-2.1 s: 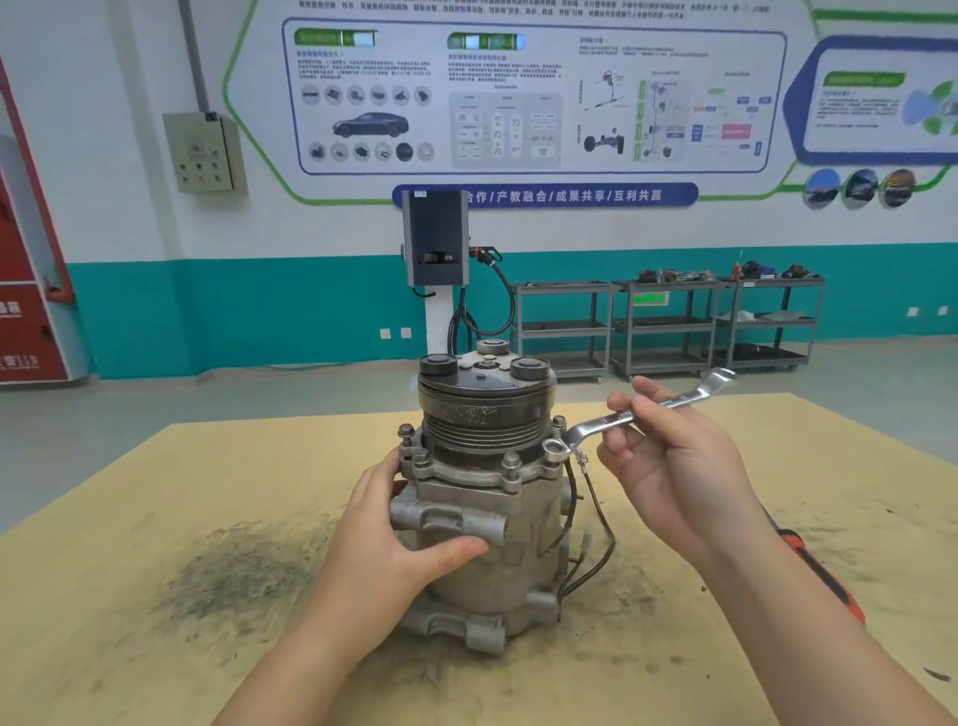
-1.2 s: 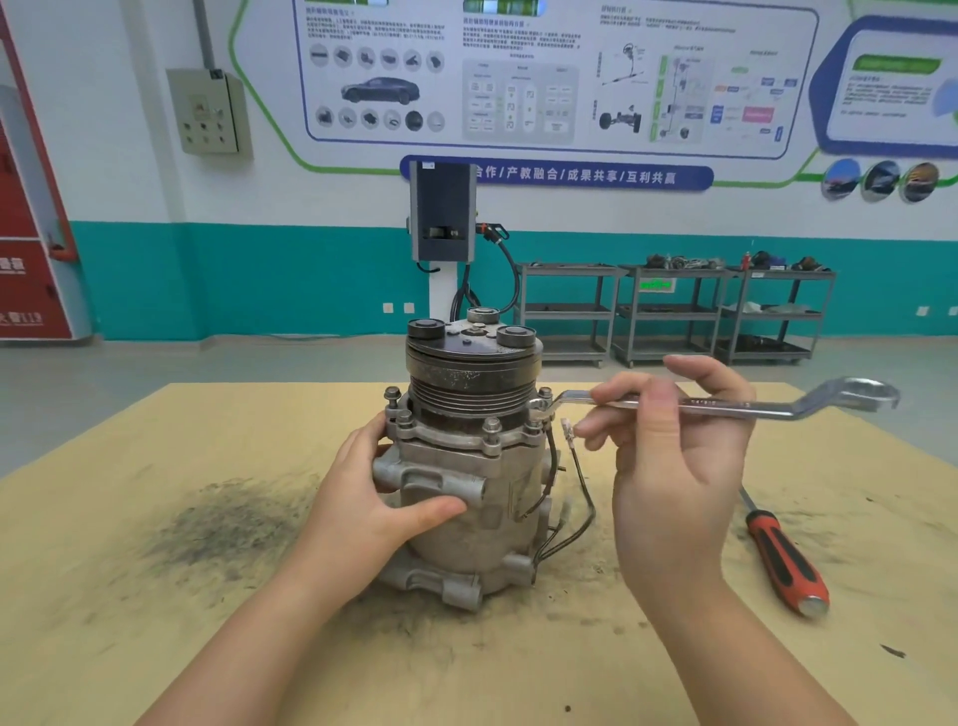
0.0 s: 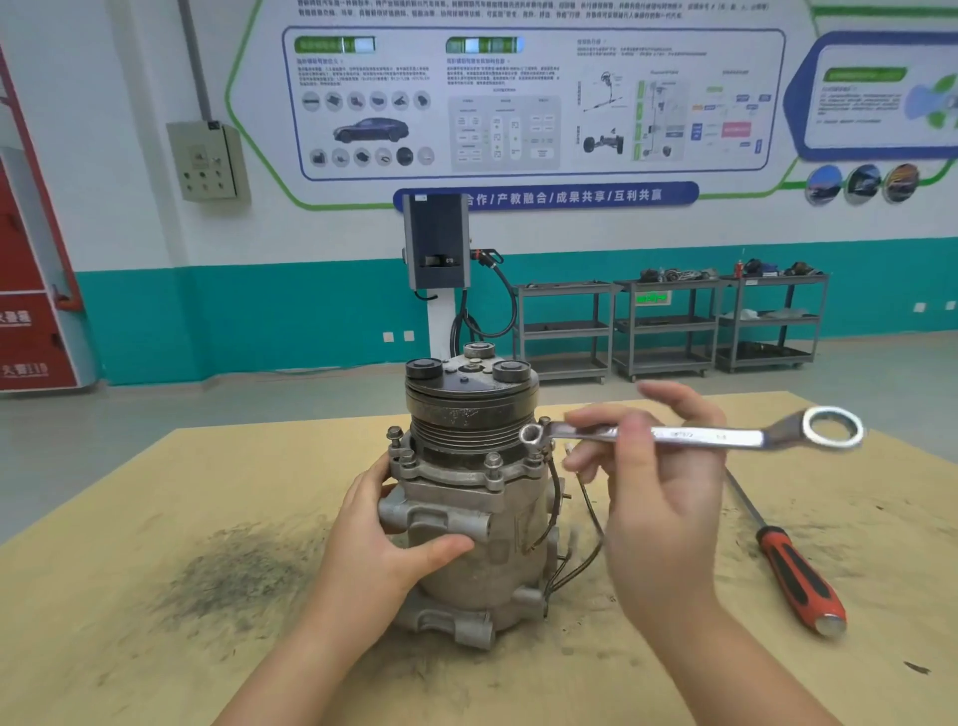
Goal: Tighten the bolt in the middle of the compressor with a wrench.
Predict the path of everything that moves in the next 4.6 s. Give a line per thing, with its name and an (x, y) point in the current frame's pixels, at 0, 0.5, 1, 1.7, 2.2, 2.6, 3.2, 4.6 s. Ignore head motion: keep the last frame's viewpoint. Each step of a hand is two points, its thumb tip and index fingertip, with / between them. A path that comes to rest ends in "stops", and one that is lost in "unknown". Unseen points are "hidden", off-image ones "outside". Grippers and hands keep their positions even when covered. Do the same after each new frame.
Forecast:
silver offset ring wrench: (683, 436) (637, 404) (605, 399) (490, 446) (622, 392) (610, 398) (541, 521) (612, 405)
left hand: (479, 546)/(416, 449) (489, 524)/(418, 431) (466, 523)/(432, 443) (471, 524)/(441, 458) (461, 521)/(444, 452) (498, 589)/(465, 470) (522, 574)/(470, 502) (491, 567)/(431, 461)
right hand: (625, 408)/(631, 393) (631, 382)/(621, 377) (601, 371)/(590, 373) (497, 422)/(492, 434) (620, 378)/(620, 376) (609, 384)/(611, 380) (525, 466)/(515, 468) (600, 397)/(612, 369)

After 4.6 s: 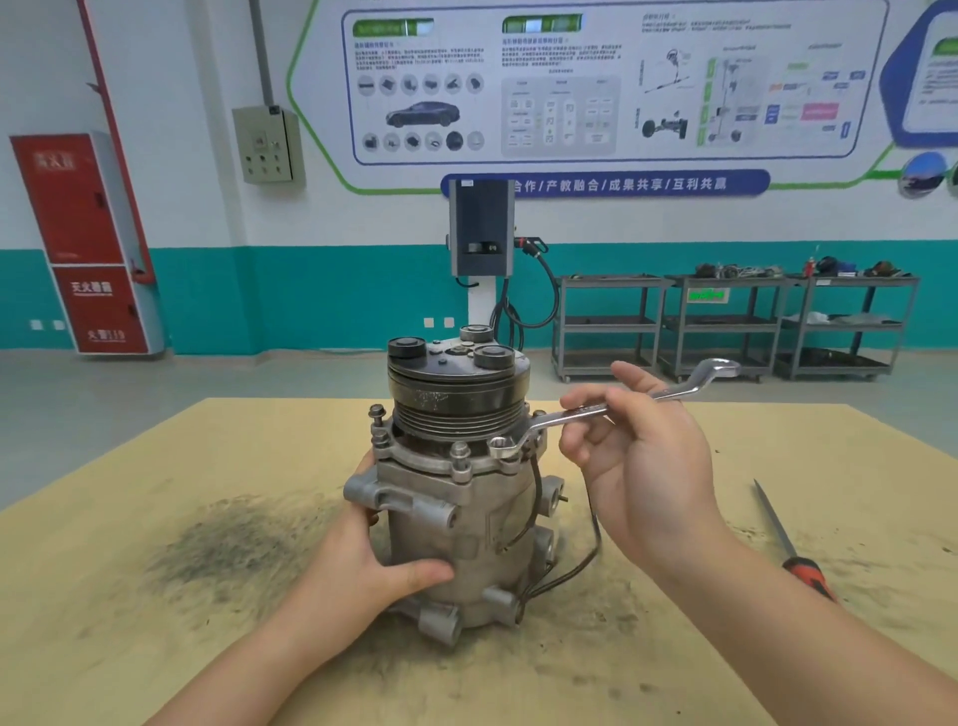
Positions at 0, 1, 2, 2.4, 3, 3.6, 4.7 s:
silver offset ring wrench: (611, 406) (483, 575) (620, 545) (661, 387) (655, 467) (635, 405) (616, 403)
left hand: (457, 572)/(409, 451) (444, 549)/(363, 419) (464, 547)/(370, 415) (457, 544)/(374, 421) (458, 546)/(374, 416) (456, 545)/(376, 419) (508, 525)/(385, 417)
right hand: (598, 396)/(613, 365) (453, 514)/(467, 495) (541, 467)/(524, 471) (640, 363)/(624, 367) (609, 430)/(579, 443) (623, 394)/(620, 378) (596, 394)/(616, 364)

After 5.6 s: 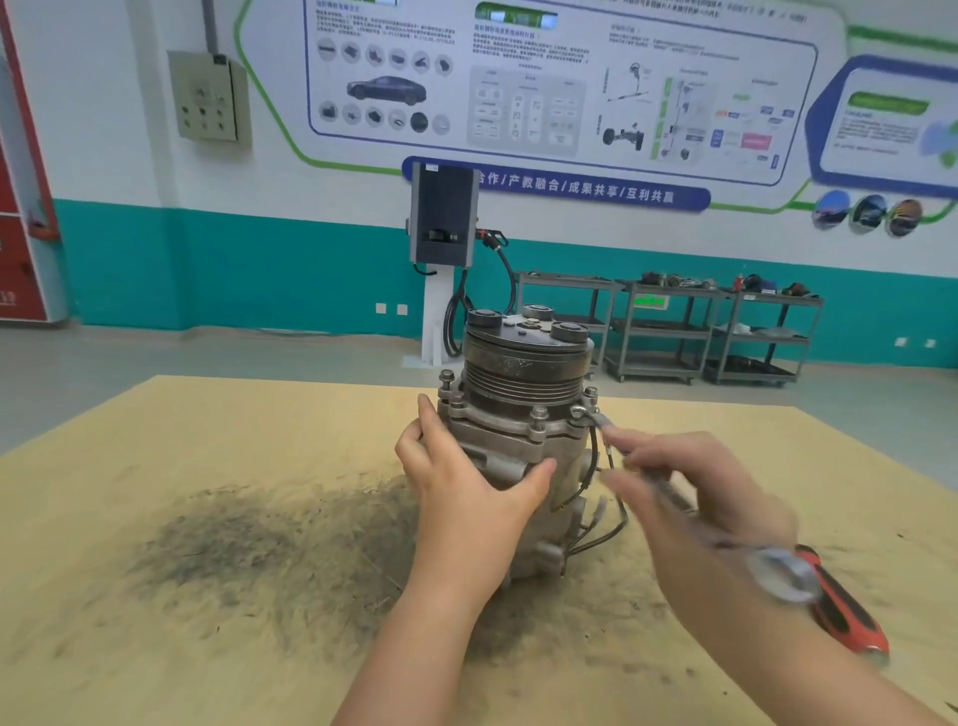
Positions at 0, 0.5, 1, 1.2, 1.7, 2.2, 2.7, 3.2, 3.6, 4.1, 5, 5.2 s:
silver offset ring wrench: (671, 494) (653, 441) (703, 409) (699, 408) (705, 421) (689, 391) (722, 429) (745, 394) (669, 400) (684, 408) (681, 392) (679, 391)
left hand: (549, 460)/(418, 386) (531, 469)/(422, 396) (533, 464)/(411, 380) (535, 465)/(416, 382) (534, 464)/(413, 388) (536, 466)/(421, 403) (536, 466)/(421, 404) (537, 471)/(419, 402) (537, 468)/(420, 403) (537, 467)/(430, 408) stops
right hand: (606, 464)/(612, 461) (594, 389)/(591, 384) (684, 395)/(705, 378) (689, 391)/(702, 382) (654, 378)/(635, 381) (678, 381)/(685, 369) (695, 401)/(694, 395) (712, 367)/(704, 361) (660, 390)/(658, 381) (673, 392)/(664, 389) (666, 378)/(668, 372) (662, 372)/(665, 371)

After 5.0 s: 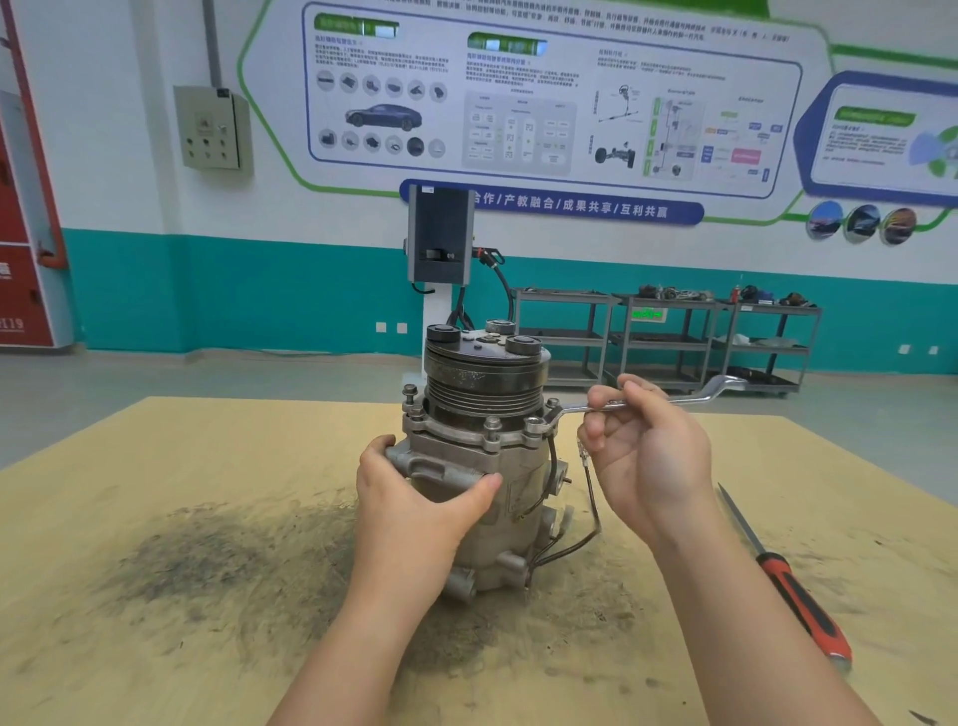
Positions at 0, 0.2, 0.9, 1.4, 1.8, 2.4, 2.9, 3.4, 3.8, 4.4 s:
silver offset ring wrench: (636, 401) (634, 401) (591, 386) (647, 462) (446, 453) (633, 404) (658, 416) (715, 403) (668, 402) (623, 371)
grey metal compressor with pulley: (479, 460) (478, 458) (477, 460) (477, 459) (480, 458) (480, 460) (479, 461) (471, 459) (465, 472) (464, 473)
left hand: (499, 475)/(396, 421) (498, 476)/(394, 421) (498, 478)/(394, 419) (499, 479)/(394, 424) (472, 498)/(427, 448) (497, 481)/(391, 420) (496, 478)/(398, 429) (542, 467)/(429, 474) (503, 442)/(380, 375) (488, 460)/(400, 384)
right hand: (622, 388)/(621, 382) (619, 382)/(619, 381) (580, 372)/(573, 364) (606, 424)/(594, 427) (466, 430)/(461, 420) (625, 397)/(635, 380) (649, 393)/(644, 400) (700, 376)/(695, 375) (647, 385)/(646, 383) (608, 359)/(609, 343)

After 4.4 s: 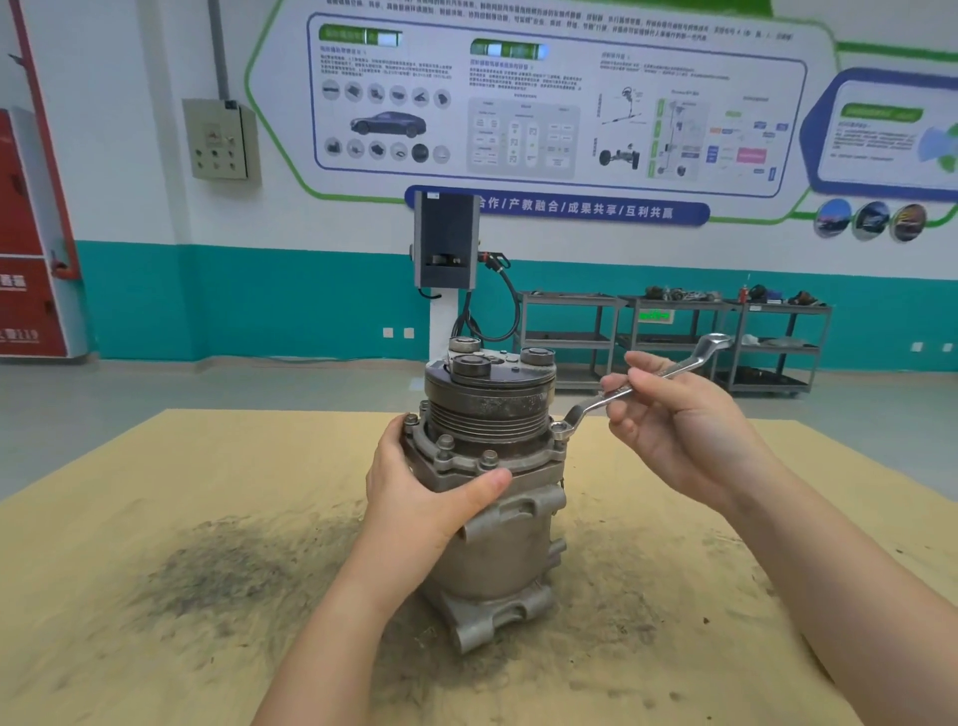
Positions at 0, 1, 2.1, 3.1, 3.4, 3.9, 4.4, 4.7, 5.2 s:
silver offset ring wrench: (641, 385) (547, 424) (550, 510) (565, 398) (613, 391) (629, 383) (633, 388) (630, 406) (626, 396)
grey metal compressor with pulley: (485, 488) (489, 488) (495, 488) (510, 473) (510, 473) (489, 487) (487, 490) (488, 483) (484, 480)
left hand: (512, 478)/(419, 400) (514, 482)/(436, 400) (515, 477)/(452, 402) (549, 448)/(541, 526) (576, 461)/(572, 546) (528, 466)/(406, 389) (512, 483)/(401, 394) (492, 482)/(411, 389) (481, 482)/(431, 400)
right hand: (625, 373)/(626, 357) (542, 389)/(534, 391) (528, 447)/(530, 459) (602, 384)/(595, 451) (565, 434)/(582, 444) (584, 355)/(614, 391) (582, 382)/(633, 413) (591, 403)/(607, 444) (599, 410)/(604, 440)

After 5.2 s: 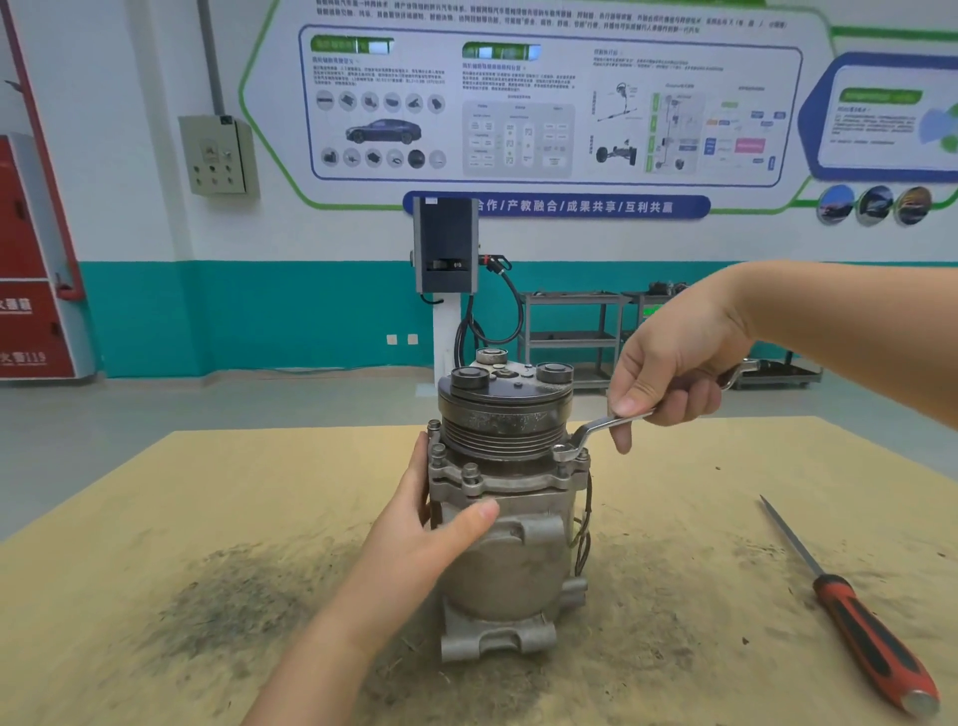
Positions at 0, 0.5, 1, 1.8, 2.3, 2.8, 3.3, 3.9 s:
silver offset ring wrench: (653, 409) (648, 418) (602, 403) (452, 539) (712, 503) (717, 476) (697, 517) (579, 511)
right hand: (624, 425)/(631, 456) (618, 433)/(635, 458) (564, 409)/(606, 430) (473, 473)/(443, 510) (618, 465)/(617, 519) (615, 463)/(649, 492) (593, 479)/(640, 519) (553, 463)/(518, 487)

